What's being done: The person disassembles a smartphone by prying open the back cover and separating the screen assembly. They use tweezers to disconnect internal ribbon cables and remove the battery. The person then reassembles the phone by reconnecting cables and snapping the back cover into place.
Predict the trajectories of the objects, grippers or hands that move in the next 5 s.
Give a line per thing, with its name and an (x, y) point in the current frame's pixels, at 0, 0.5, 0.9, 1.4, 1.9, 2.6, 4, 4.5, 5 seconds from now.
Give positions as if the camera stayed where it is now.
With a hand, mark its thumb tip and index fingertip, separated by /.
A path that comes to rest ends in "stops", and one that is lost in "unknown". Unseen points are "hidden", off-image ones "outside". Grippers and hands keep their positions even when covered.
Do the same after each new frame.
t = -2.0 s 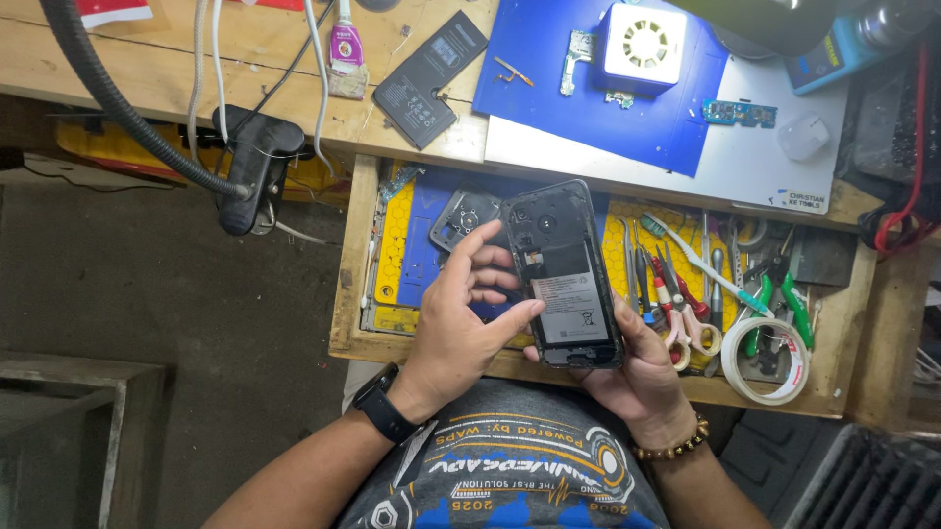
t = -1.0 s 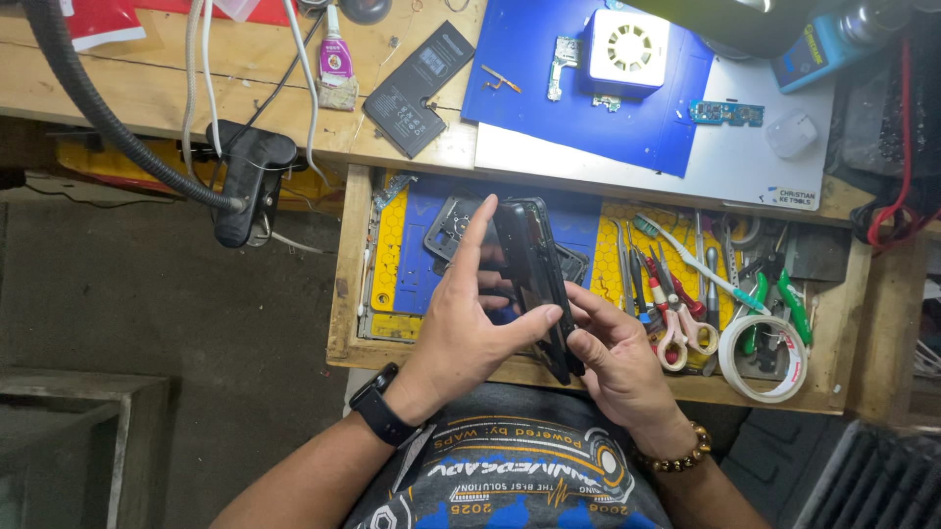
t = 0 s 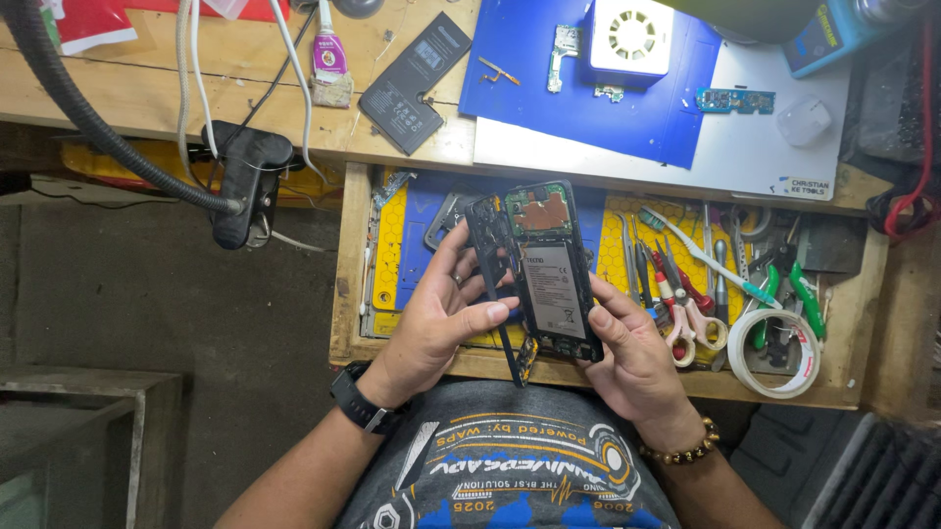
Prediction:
smartphone body with battery and circuit board: (553, 272) (556, 271) (554, 267) (551, 260) (552, 257) (551, 257) (549, 255) (544, 255) (541, 255)
left hand: (499, 308)/(480, 216) (498, 309)/(491, 223) (495, 305)/(495, 228) (493, 301)/(489, 226) (494, 302)/(495, 230) (497, 307)/(497, 235) (498, 308)/(499, 235) (498, 308)/(492, 231) (500, 310)/(488, 234)
right hand: (597, 310)/(569, 274) (598, 311)/(570, 274) (603, 304)/(569, 272) (600, 291)/(565, 261) (602, 283)/(563, 257) (602, 278)/(558, 251) (601, 283)/(562, 255) (562, 301)/(567, 250) (554, 297)/(570, 241)

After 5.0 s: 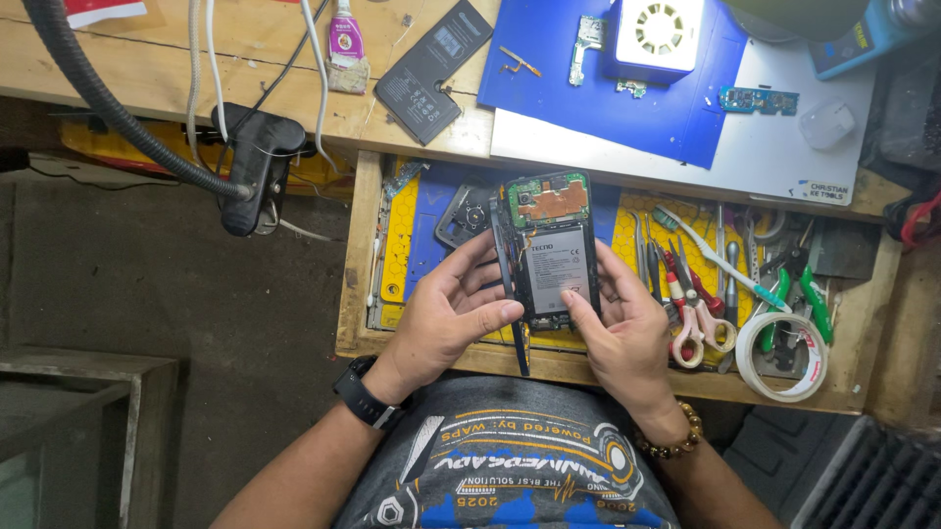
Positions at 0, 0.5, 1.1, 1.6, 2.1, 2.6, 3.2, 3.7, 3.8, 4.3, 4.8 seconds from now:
curved metal tweezers: (640, 253) (640, 253) (640, 253) (640, 253) (640, 253) (649, 248) (653, 251) (572, 239) (572, 242) stops
right hand: (567, 294)/(584, 238) (567, 294)/(592, 242) (560, 299)/(591, 253) (567, 300)/(597, 249) (684, 277)/(691, 271) (641, 272)/(655, 271) (648, 267)/(666, 259) (596, 271)/(584, 239) stops

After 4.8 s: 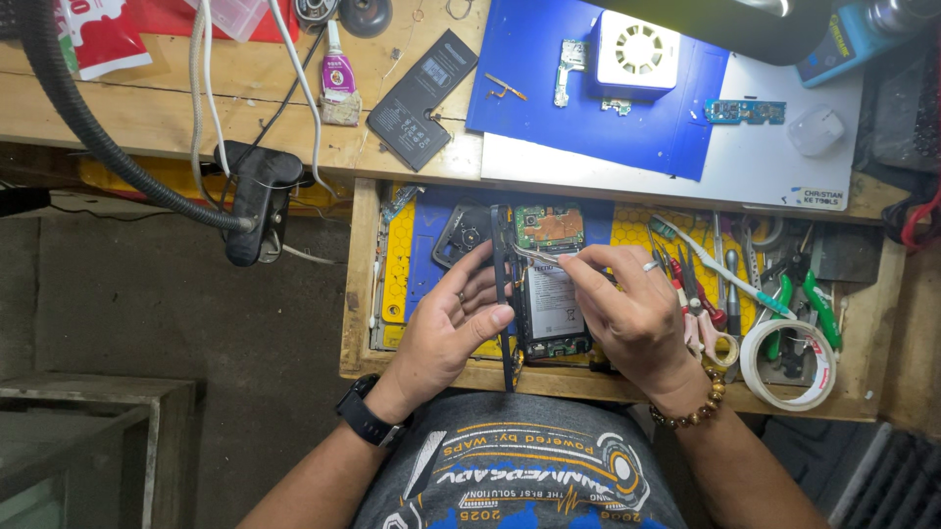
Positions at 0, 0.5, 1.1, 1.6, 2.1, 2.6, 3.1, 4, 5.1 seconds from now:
curved metal tweezers: (554, 260) (552, 260) (550, 262) (552, 263) (553, 260) (555, 262) (555, 259) (555, 257) (588, 272)
right hand: (580, 281)/(567, 256) (578, 281)/(564, 258) (574, 282)/(561, 262) (573, 282)/(561, 261) (579, 280)/(567, 255) (574, 277)/(570, 256) (572, 275)/(571, 254) (570, 271)/(571, 253) (607, 287)/(608, 268)

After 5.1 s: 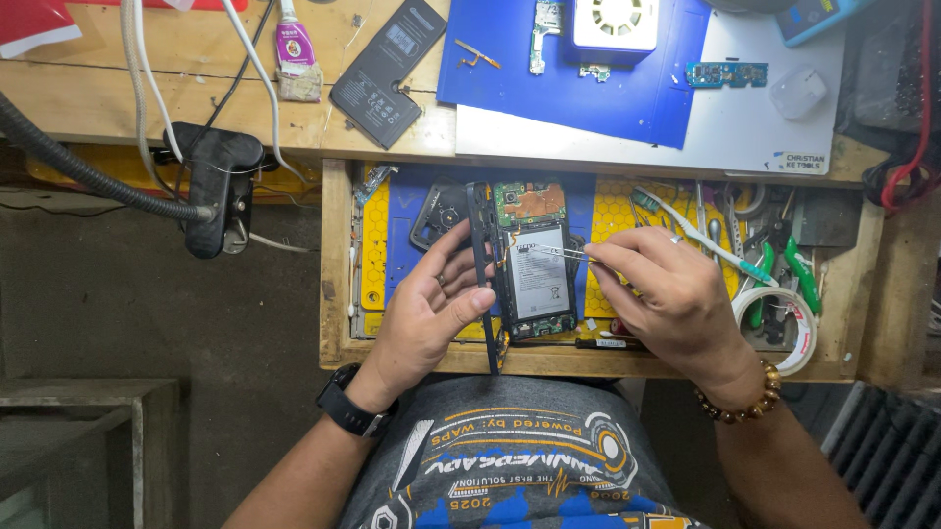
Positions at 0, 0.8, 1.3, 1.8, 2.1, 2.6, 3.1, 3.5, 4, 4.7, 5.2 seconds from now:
curved metal tweezers: (573, 254) (575, 253) (568, 258) (566, 261) (570, 255) (548, 248) (547, 247) (531, 216) (517, 217) (544, 221) (547, 226)
right hand: (593, 268)/(593, 249) (589, 269)/(591, 250) (584, 275)/(587, 252) (580, 278)/(584, 255) (584, 271)/(590, 247) (532, 250)/(522, 237) (524, 250)/(529, 239) (508, 226)/(510, 216) (499, 226)/(499, 215) (539, 230)/(532, 204) (567, 241)/(557, 221)

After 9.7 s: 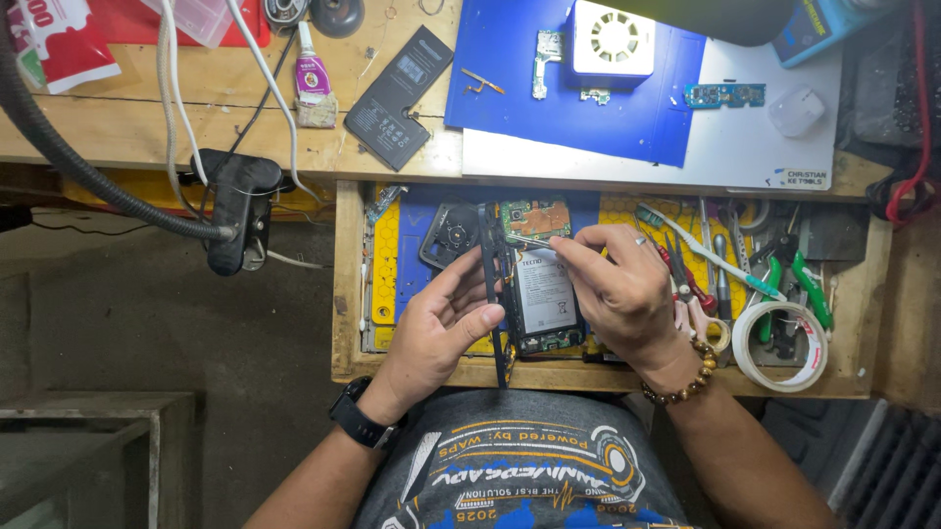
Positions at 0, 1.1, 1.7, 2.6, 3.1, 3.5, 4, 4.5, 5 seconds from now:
black phone housing frame: (493, 294) (486, 294) (491, 293) (497, 297) (505, 299) (510, 296) (512, 296) (514, 291) (527, 294)
curved metal tweezers: (548, 245) (611, 269) stops
left hand: (496, 312)/(489, 245) (488, 309)/(488, 251) (497, 303)/(497, 248) (502, 311)/(496, 252) (512, 317)/(490, 243) (515, 315)/(495, 240) (518, 312)/(498, 240) (521, 313)/(496, 238) (539, 322)/(503, 232)
right hand: (567, 259)/(559, 239) (563, 319)/(582, 281) (554, 322)/(578, 292) (570, 330)/(569, 298) (560, 343)/(562, 305) (554, 338)/(568, 294) (539, 345)/(556, 294) (536, 347)/(546, 293) (550, 349)/(552, 298)

